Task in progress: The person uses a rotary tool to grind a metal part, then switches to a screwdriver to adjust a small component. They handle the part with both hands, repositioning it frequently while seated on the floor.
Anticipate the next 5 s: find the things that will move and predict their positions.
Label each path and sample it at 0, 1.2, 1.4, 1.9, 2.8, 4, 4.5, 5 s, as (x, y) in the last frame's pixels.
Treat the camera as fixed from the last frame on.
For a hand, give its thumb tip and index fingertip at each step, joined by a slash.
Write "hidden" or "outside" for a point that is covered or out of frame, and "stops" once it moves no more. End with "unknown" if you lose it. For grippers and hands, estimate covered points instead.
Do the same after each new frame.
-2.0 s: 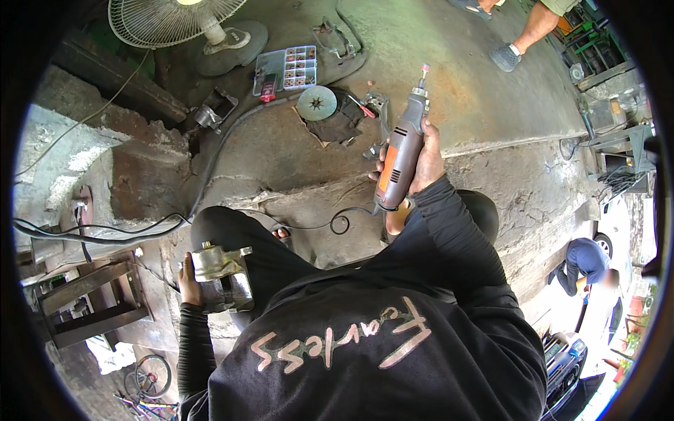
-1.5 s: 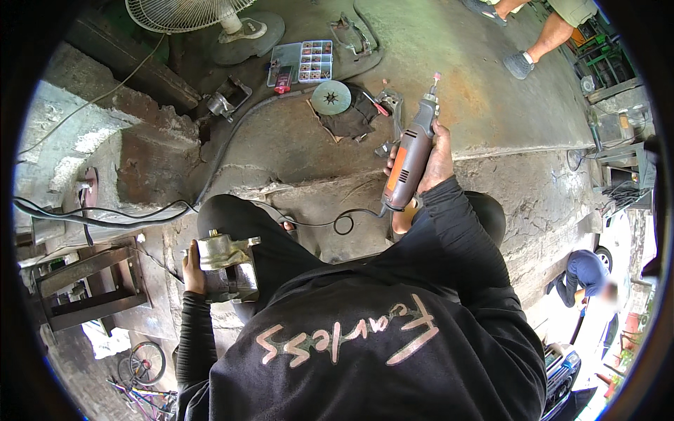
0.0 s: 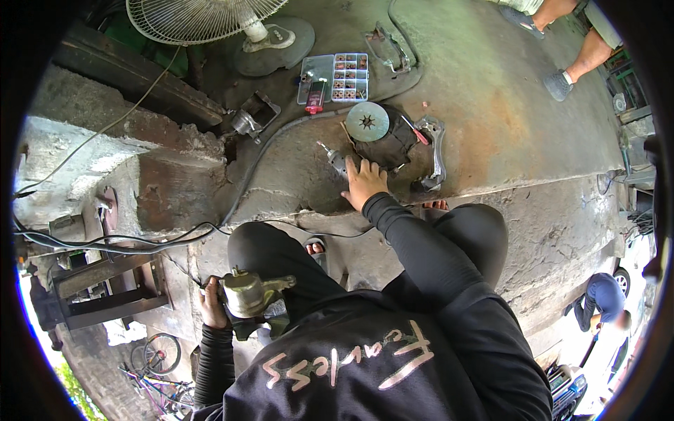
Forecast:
grey and orange rotary tool: (345, 171) (360, 183) stops
metal brake caliper: (253, 302) (289, 179) (289, 179) (286, 172) stops
left hand: (209, 280)/(217, 277) (262, 160)/(261, 164) (264, 161)/(257, 169) (257, 155)/(242, 158) (356, 207)/(356, 185) (362, 210)/(359, 193) (359, 210)/(356, 190) (357, 182)/(357, 168)
right hand: (346, 192)/(349, 160) (331, 243)/(318, 212) (332, 247)/(319, 217) (337, 252)/(324, 224) (352, 254)/(342, 231) (372, 261)/(352, 232) (368, 251)/(351, 224) (373, 244)/(356, 214)

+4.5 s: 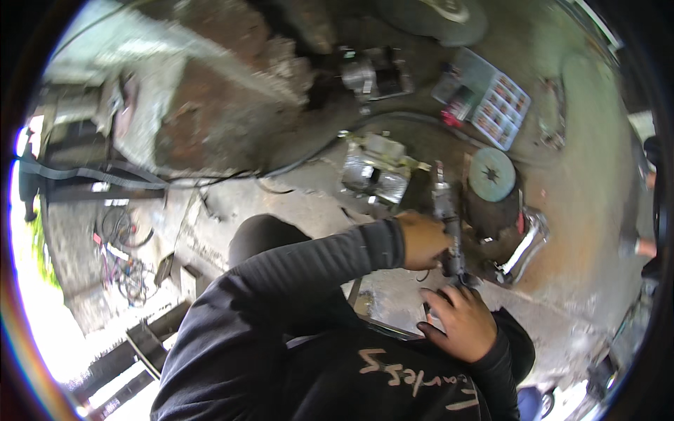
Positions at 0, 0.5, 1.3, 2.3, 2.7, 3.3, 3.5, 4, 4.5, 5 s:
small metal sanding drum mandrel: hidden hidden hidden hidden (567, 183) (531, 393) outside outside outside outside
left hand: (431, 266)/(439, 241) (453, 246)/(460, 227) (463, 205)/(464, 192) (488, 130)/(485, 119) (569, 167)/(575, 169) outside outside outside outside outside
right hand: (423, 328)/(425, 293) (431, 326)/(436, 287) (441, 312)/(449, 281) (441, 348)/(439, 326) (490, 340)/(510, 322) outside outside outside outside outside

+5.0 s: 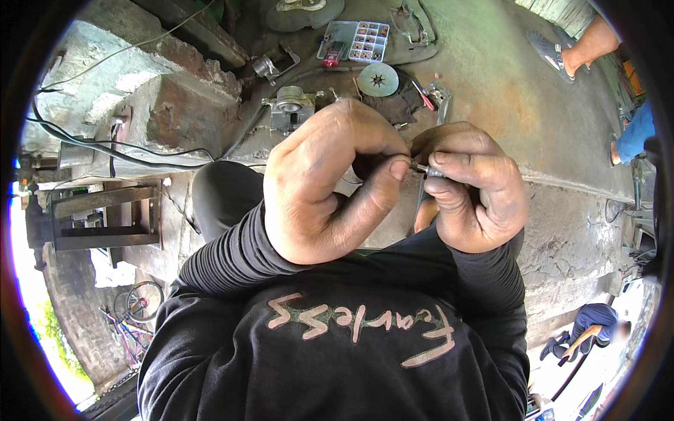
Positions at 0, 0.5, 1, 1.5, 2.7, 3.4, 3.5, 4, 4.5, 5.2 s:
small metal sanding drum mandrel: (425, 168) (428, 163) (418, 157) (415, 163) (417, 161) (414, 157) (413, 156) (369, 153) (350, 145) (353, 187)
left hand: (394, 163)/(394, 149) (353, 124)/(361, 129) (411, 205)/(395, 144) (393, 176)/(393, 158) (405, 179)/(396, 163) (395, 169)/(390, 156) (391, 166)/(389, 152) (362, 166)/(359, 151) (351, 149)/(348, 156) (349, 186)/(357, 192)
right hand: (413, 180)/(439, 163) (441, 172)/(452, 147) (432, 166)/(444, 148) (415, 172)/(429, 150) (422, 168)/(435, 142) (408, 165)/(419, 137) (406, 164)/(417, 136) (380, 157)/(382, 144) (363, 134)/(356, 115) (378, 46)/(380, 44)

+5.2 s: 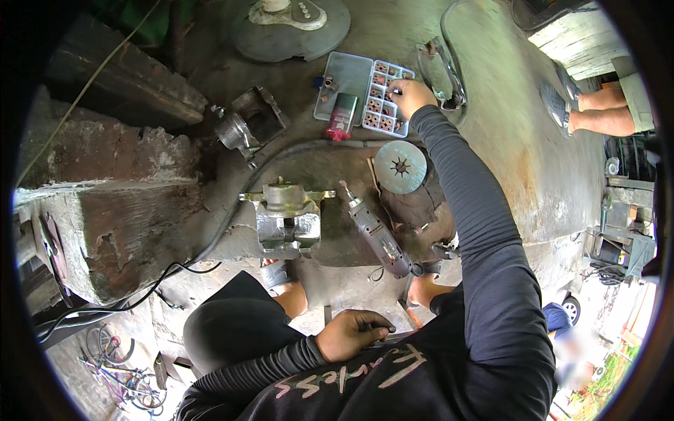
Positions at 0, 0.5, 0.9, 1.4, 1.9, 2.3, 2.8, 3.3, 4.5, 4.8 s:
small metal sanding drum mandrel: (386, 329) (380, 321) (381, 304) outside outside outside outside (412, 370) (390, 333) (400, 349)
small red sanding band: hidden hidden (431, 146) (473, 417) outside outside (527, 343) hidden hidden hidden
red-handled screwdriver: (450, 194) (450, 194) (450, 194) (450, 194) (450, 194) (450, 194) (450, 194) (450, 194) (442, 168) (450, 192)
left hand: (385, 333)/(390, 331) (381, 325)/(388, 320) (376, 311)/(380, 309) outside outside outside outside (406, 373)/(414, 370) (385, 337)/(393, 337) (395, 355)/(402, 350)
right hand: (391, 96)/(393, 92) (389, 93)/(393, 88) (445, 147)/(446, 144) (475, 417)/(482, 415) outside outside (537, 344)/(537, 334) (419, 351)/(421, 344) (441, 181)/(439, 176) (441, 188)/(441, 176)

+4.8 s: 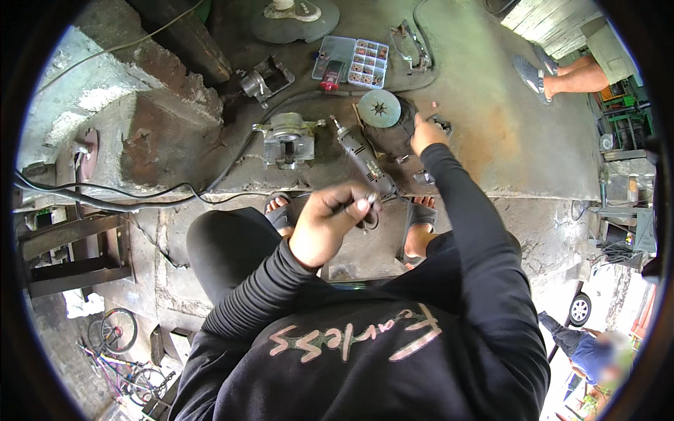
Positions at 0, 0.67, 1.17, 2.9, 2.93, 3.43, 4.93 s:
small metal sanding drum mandrel: (372, 199) (365, 163) stops
red-handled screwdriver: (423, 127) (428, 147) (415, 148) (413, 149) (413, 148) (414, 147) (414, 142)
left hand: (367, 202)/(376, 206) (361, 167)/(364, 167) (357, 167)/(359, 165) (353, 165)/(349, 160) (354, 165)/(349, 161) (357, 174)/(349, 169) (357, 173)/(345, 176)
right hand: (418, 130)/(418, 122) (466, 132)/(468, 116) (448, 134)/(452, 117) (446, 131)/(443, 122) (447, 131)/(443, 122) (446, 127)/(443, 122) (448, 132)/(432, 112)

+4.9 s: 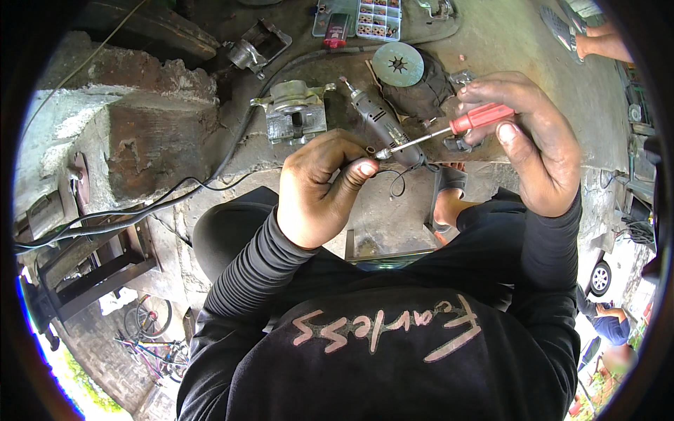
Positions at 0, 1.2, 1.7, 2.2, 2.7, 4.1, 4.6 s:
small metal sanding drum mandrel: (382, 155) (389, 162) (394, 164) (393, 159) (393, 154) (385, 155) (385, 156)
small red sanding band: (370, 151) (374, 154) (378, 155) (394, 148) (410, 141) (397, 151) (393, 145)
red-handled screwdriver: (454, 127) (452, 136) (470, 114) (414, 144) (456, 130) (445, 152) (438, 151)
left hand: (377, 165)/(362, 166) (383, 176)/(368, 168) (389, 179)/(372, 169) (384, 188)/(381, 172) (380, 166)/(371, 162) (379, 164)/(376, 154) (378, 168)/(375, 158)
right hand: (507, 123)/(481, 87) (470, 143)/(461, 124) (438, 122)/(436, 117) (388, 161)/(394, 160) (419, 146)/(414, 139) (401, 156)/(400, 145) (399, 149)/(394, 136)

